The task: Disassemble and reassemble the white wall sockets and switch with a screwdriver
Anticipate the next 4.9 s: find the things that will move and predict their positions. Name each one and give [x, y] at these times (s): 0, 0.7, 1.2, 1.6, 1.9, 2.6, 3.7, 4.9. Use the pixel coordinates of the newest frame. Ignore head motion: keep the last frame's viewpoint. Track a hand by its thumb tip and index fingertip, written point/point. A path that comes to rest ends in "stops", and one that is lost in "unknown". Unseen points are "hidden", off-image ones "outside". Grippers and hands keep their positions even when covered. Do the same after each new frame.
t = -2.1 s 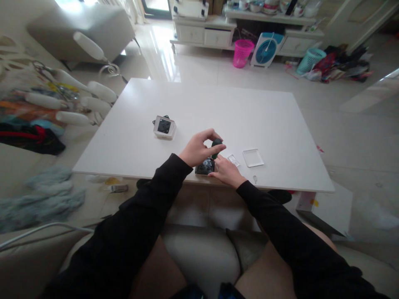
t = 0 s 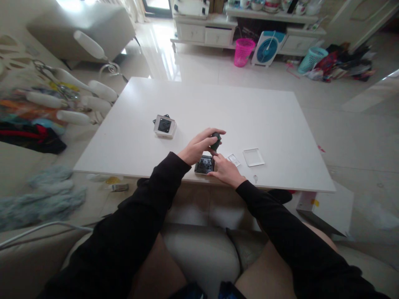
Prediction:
green-handled screwdriver: [214, 145] [208, 146] [209, 145] [209, 146] [214, 149] [213, 143] [230, 148] [246, 147]
left hand: [221, 140]/[223, 138] [224, 151]/[215, 138] [223, 151]/[215, 137] [222, 153]/[213, 138] [222, 154]/[216, 140] [221, 150]/[220, 134] unknown
right hand: [208, 175]/[211, 161] [208, 174]/[210, 160] [208, 174]/[210, 160] [208, 174]/[211, 160] [208, 174]/[210, 160] [208, 174]/[210, 160] [226, 153]/[226, 150] [238, 149]/[244, 150]

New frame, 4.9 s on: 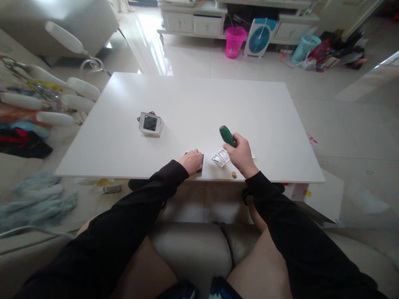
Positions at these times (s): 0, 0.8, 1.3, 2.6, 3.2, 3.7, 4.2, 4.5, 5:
green-handled screwdriver: [232, 143] [231, 144] [230, 143] [232, 144] [232, 144] [232, 144] [226, 150] [225, 151] [226, 154]
left hand: [200, 162]/[197, 163] [201, 162]/[199, 161] [202, 160]/[198, 162] [202, 161]/[201, 165] [199, 162]/[200, 166] [205, 157]/[202, 160] [210, 150]/[210, 150] [211, 150]/[209, 152] [210, 155]/[210, 155]
right hand: [225, 145]/[230, 146] [224, 145]/[228, 146] [224, 146]/[228, 147] [223, 146]/[223, 146] [223, 146]/[223, 147] [222, 146]/[222, 147] [213, 152]/[215, 154] [211, 152]/[215, 156] [216, 157]/[218, 159]

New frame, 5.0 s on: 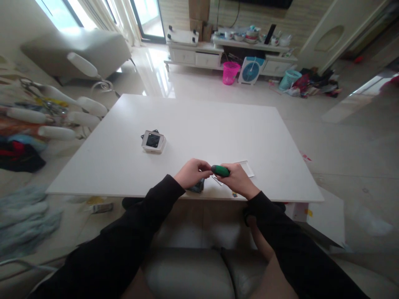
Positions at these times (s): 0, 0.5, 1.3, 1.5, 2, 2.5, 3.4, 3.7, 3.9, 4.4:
green-handled screwdriver: [227, 173] [228, 176] [236, 170] [237, 169] [235, 171] [228, 177] [228, 178] [229, 177] [234, 174] [226, 177]
black switch mechanism: [196, 185] [199, 185] [200, 179] [198, 174] [190, 161] [195, 169] [194, 177] stops
left hand: [212, 173]/[212, 173] [196, 194]/[205, 179] [198, 183]/[202, 182] [197, 172]/[201, 176] [185, 156]/[190, 159] [190, 164]/[194, 167] [188, 172]/[191, 173] [189, 171]/[191, 173] [189, 171]/[190, 172] [191, 179]/[192, 173]
right hand: [218, 175]/[219, 178] [221, 178]/[223, 179] [230, 171]/[230, 172] [231, 171]/[230, 172] [229, 173]/[229, 174] [223, 179]/[222, 179] [221, 179]/[220, 178] [224, 178]/[223, 178] [228, 175]/[229, 177] [219, 178]/[220, 178]

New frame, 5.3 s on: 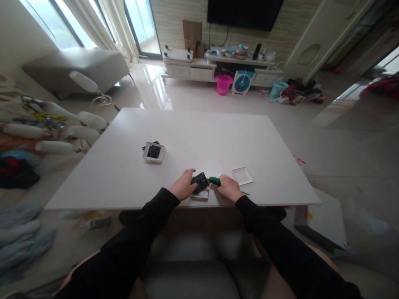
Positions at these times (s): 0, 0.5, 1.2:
white square switch housing: [201, 193] [199, 198] [177, 212]
left hand: [194, 183]/[196, 172] [194, 178]/[193, 168] [196, 175]/[198, 166]

